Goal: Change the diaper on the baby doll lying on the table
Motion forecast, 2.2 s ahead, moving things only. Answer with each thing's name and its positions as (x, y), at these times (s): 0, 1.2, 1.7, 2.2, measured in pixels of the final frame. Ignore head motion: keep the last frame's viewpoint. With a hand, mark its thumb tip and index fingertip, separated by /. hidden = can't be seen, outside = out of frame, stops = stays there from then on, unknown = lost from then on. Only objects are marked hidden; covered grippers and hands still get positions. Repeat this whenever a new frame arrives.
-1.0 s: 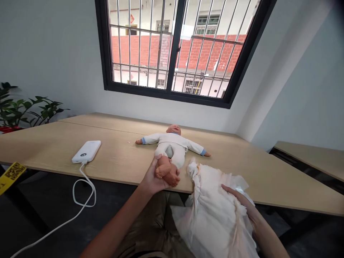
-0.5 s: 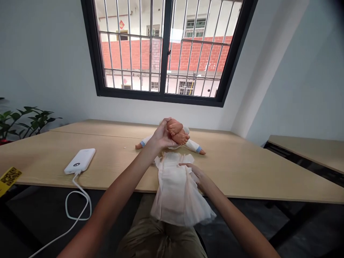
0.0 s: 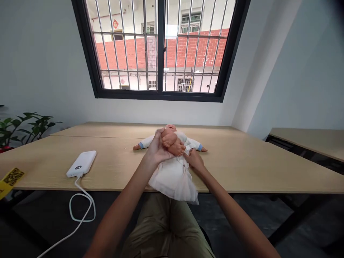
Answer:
white disposable diaper: (175, 176) (169, 162) (167, 166) (167, 166)
left hand: (165, 130)/(170, 139) (163, 165)/(173, 169) (162, 166)/(167, 170) (143, 168)/(144, 160)
right hand: (184, 153)/(189, 152) (182, 169)/(178, 168) (189, 167)/(188, 174) (189, 169)/(191, 167)

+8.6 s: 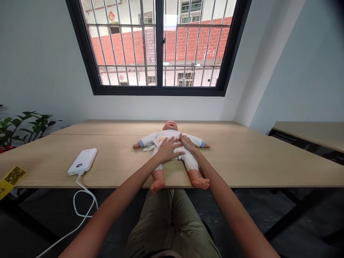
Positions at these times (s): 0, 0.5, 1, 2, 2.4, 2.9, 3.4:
left hand: (185, 153)/(183, 145) (184, 153)/(181, 145) (155, 141)/(151, 142) unknown

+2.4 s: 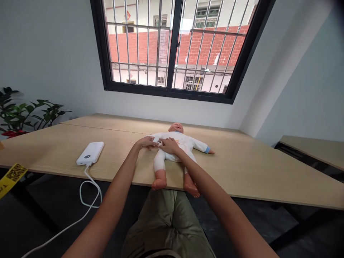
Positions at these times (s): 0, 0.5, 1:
left hand: (161, 146)/(154, 144) (169, 142)/(166, 143) unknown
right hand: (160, 145)/(158, 141) (163, 144)/(163, 137) (168, 139)/(168, 135)

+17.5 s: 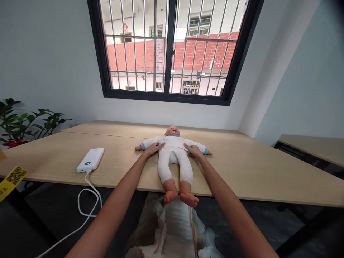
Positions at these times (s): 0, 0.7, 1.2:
left hand: (166, 144)/(163, 148) (161, 150)/(159, 150) (157, 148)/(155, 149)
right hand: (185, 144)/(185, 148) (187, 151)/(188, 150) (204, 148)/(203, 145)

